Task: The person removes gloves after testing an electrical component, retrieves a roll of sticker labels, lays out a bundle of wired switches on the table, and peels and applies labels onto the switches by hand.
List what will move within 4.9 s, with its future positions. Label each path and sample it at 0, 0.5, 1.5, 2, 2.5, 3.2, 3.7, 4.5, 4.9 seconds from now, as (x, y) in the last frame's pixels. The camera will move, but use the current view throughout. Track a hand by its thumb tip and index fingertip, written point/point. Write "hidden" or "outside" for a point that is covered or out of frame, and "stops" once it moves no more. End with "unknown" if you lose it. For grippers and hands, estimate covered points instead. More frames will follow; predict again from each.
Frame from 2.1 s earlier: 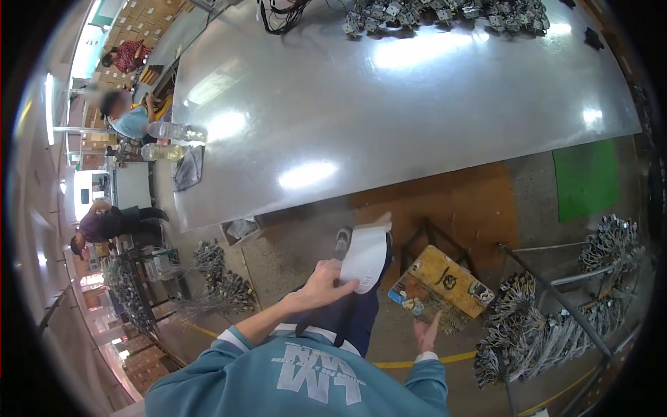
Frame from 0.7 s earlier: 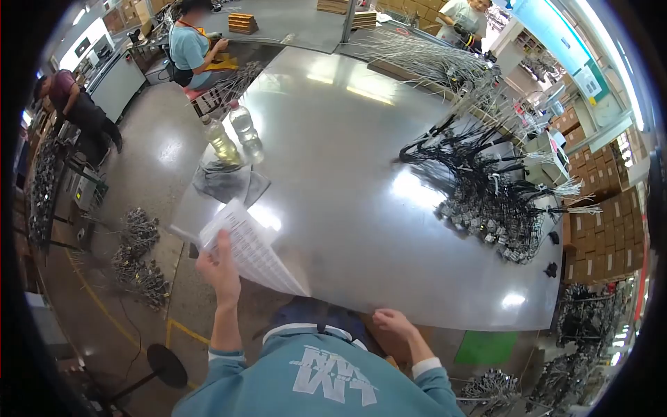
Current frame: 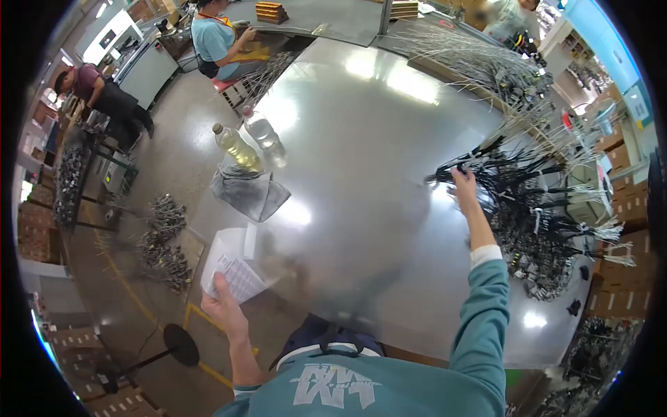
white sticker label strip: (236, 267) (294, 261) (255, 301) (218, 329) (226, 334) (283, 343) (302, 332) (314, 304) (309, 309)
bundle of black-wired metal switches: (466, 177) (471, 175) (444, 342) (348, 341) (359, 316) (309, 266) stops
bundle of black-wired metal switches: hidden hidden (446, 231) (446, 231) (446, 231) (446, 231) (456, 220) (492, 161) (485, 180)
left hand: (215, 274)/(221, 268) (270, 260)/(273, 255) (229, 301)/(235, 289) (197, 327)/(205, 319) (205, 339)/(210, 329) (253, 345)/(257, 335) (280, 342)/(277, 332) (299, 303)/(297, 299) (291, 307)/(289, 302)
right hand: (451, 169)/(463, 168) (434, 161)/(459, 164) (519, 258)/(520, 266) (416, 308)/(421, 303) (369, 313)/(377, 295) (416, 270)/(406, 254) (418, 232)/(416, 218) (468, 162)/(471, 151) (435, 203)/(435, 185)

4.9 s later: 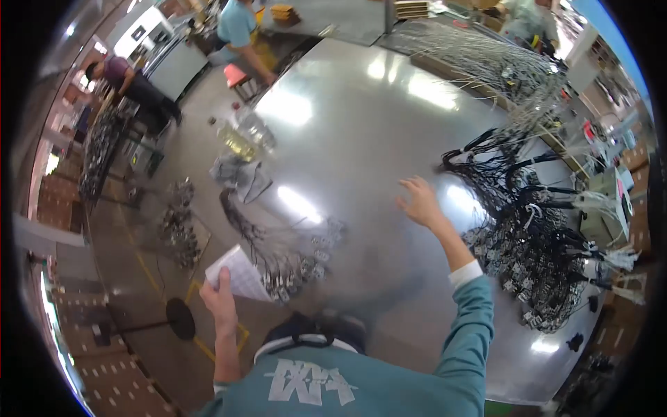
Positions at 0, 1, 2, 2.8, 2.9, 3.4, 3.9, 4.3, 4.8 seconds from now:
white sticker label strip: (241, 275) (203, 320) (211, 303) (245, 294) (248, 294) (245, 285) (240, 268) (278, 264) (291, 260)
bundle of black-wired metal switches: (266, 250) (281, 253) (320, 274) (396, 258) (395, 259) stops
left hand: (223, 268)/(227, 265) (184, 323)/(189, 317) (192, 304)/(195, 296) (223, 295)/(227, 287) (226, 295)/(230, 286) (236, 283)/(231, 276) (237, 244)/(243, 242) (289, 231)/(290, 235) (303, 226)/(297, 229)
right hand: (399, 200)/(402, 181) (257, 251)/(258, 248) (386, 257)/(362, 270) (442, 251)/(434, 252) (442, 252)/(431, 251) (392, 307)/(395, 299) (365, 376)/(367, 374) (343, 391)/(348, 390) (383, 375)/(385, 373)

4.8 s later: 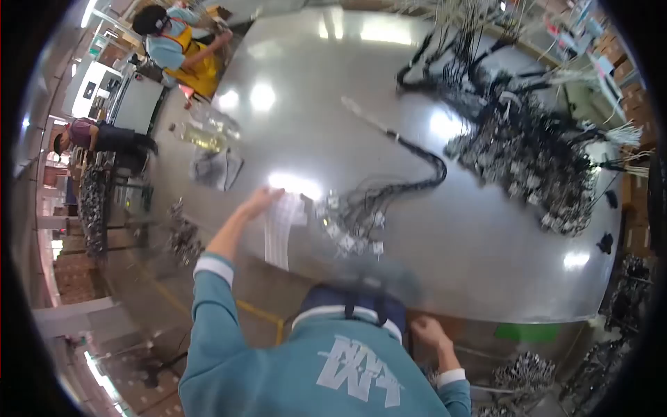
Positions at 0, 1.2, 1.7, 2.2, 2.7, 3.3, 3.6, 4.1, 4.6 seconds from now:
white sticker label strip: (281, 226) (257, 182) (256, 181) (264, 198) (268, 201) (278, 211) (294, 213) (290, 223) (264, 232)
stool with worn yellow seat: hidden (377, 372) (378, 372) (396, 345) hidden hidden hidden hidden hidden
left hand: (281, 189)/(279, 194) (278, 167)/(281, 167) (278, 165)/(281, 167) (285, 167)/(288, 169) (288, 168)/(290, 169) (292, 169)/(295, 171) (299, 169)/(299, 169) (298, 195)/(285, 179) (255, 230)/(242, 212)
right hand: (413, 324)/(415, 321) (376, 347)/(378, 345) (372, 346)/(374, 344) (395, 317)/(398, 306) (409, 302)/(417, 290) (412, 302)/(417, 285) (416, 315)/(420, 302) (389, 340)/(392, 317) (389, 321)/(389, 304)

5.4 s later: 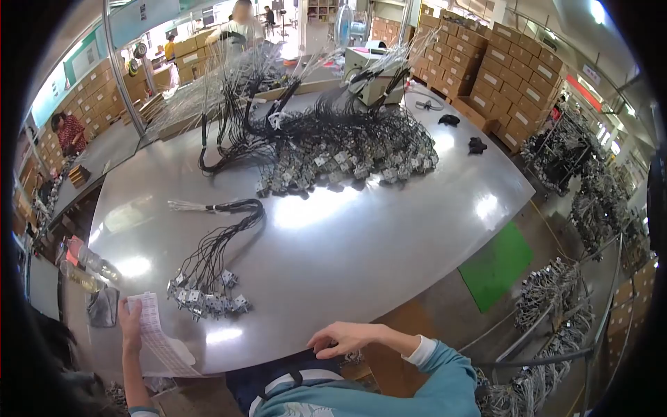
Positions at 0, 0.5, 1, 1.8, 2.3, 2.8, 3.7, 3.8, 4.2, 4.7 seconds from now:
white sticker label strip: (158, 339) (172, 334) (182, 334) (197, 319) (199, 334) (250, 391) stops
bundle of black-wired metal switches: (214, 250) (214, 250) (214, 250) (214, 250) (214, 250) (216, 250) (252, 237) (247, 233) stops
left hand: (137, 301)/(134, 297) (139, 292)/(136, 289) (140, 293)/(137, 292) (156, 285)/(145, 276) (146, 296)/(143, 285) (185, 290)/(184, 274) (197, 289)/(208, 271) (198, 285)/(210, 266) (280, 255)/(269, 229) (255, 270)/(257, 246)
right hand: (320, 357)/(311, 345) (324, 342)/(317, 334) (297, 340)/(293, 332) (207, 342)/(195, 338) (224, 290)/(204, 274) (206, 297)/(193, 273) (335, 212)/(317, 214) (326, 208)/(304, 207) (273, 269)/(260, 243) (299, 238)/(282, 230)

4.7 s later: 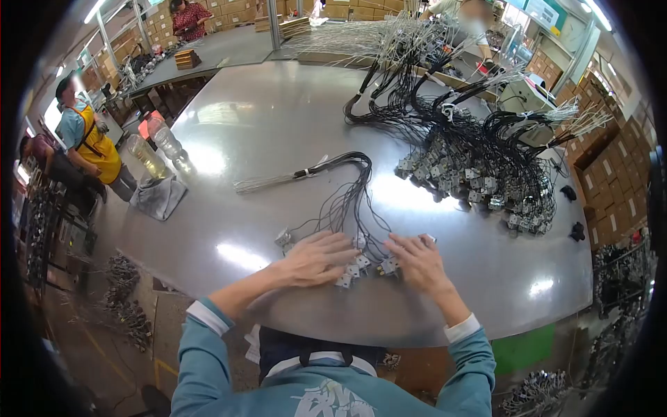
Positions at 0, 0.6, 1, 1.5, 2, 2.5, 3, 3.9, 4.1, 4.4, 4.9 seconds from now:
bundle of black-wired metal switches: (347, 212) (339, 207) (329, 207) (331, 210) (332, 206) (330, 215) (327, 215) (330, 207) (330, 207) (335, 217) (333, 222)
left hand: (344, 269)/(358, 247) (295, 245)/(316, 237) (357, 285)/(358, 252) (362, 286)/(359, 254) (339, 296)/(357, 275) (351, 296)/(362, 267) (345, 291)/(351, 268) (294, 218)/(301, 207) (288, 221)/(295, 210) (291, 231)/(296, 219) (315, 272)/(323, 257)
right hand: (400, 259)/(390, 243) (383, 293)/(379, 272) (370, 292)/(373, 264) (390, 299)/(381, 277) (387, 303)/(376, 283) (368, 294)/(369, 267) (358, 285)/(359, 265) (287, 260)/(286, 237) (304, 274)/(296, 252) (333, 290)/(321, 266) (319, 292)/(322, 273)

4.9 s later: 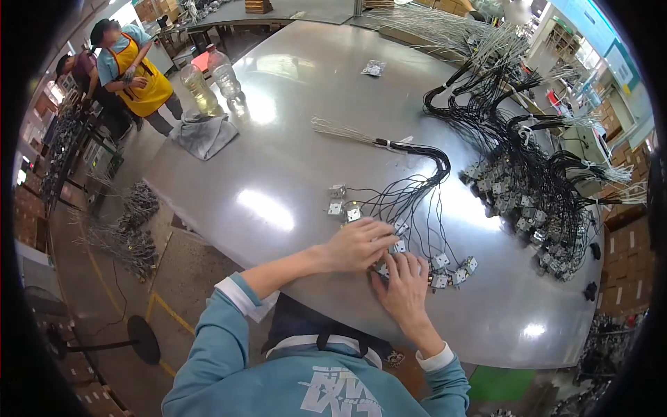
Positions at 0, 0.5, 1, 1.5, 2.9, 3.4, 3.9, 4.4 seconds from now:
bundle of black-wired metal switches: (406, 203) (415, 198) (421, 199) (418, 195) (415, 187) (400, 202) stops
left hand: (381, 252)/(395, 239) (376, 239)/(388, 226) (386, 245)/(397, 232) (372, 232)/(387, 222) (351, 190)/(359, 178) (326, 216)/(340, 196) (328, 212)/(345, 192) (323, 235)/(342, 216)
right hand: (377, 275)/(388, 256) (422, 281)/(423, 258) (439, 277)/(438, 258) (458, 275)/(457, 258) (368, 214)/(376, 200) (359, 246)/(363, 235) (353, 238)/(359, 226) (340, 235)/(348, 210)

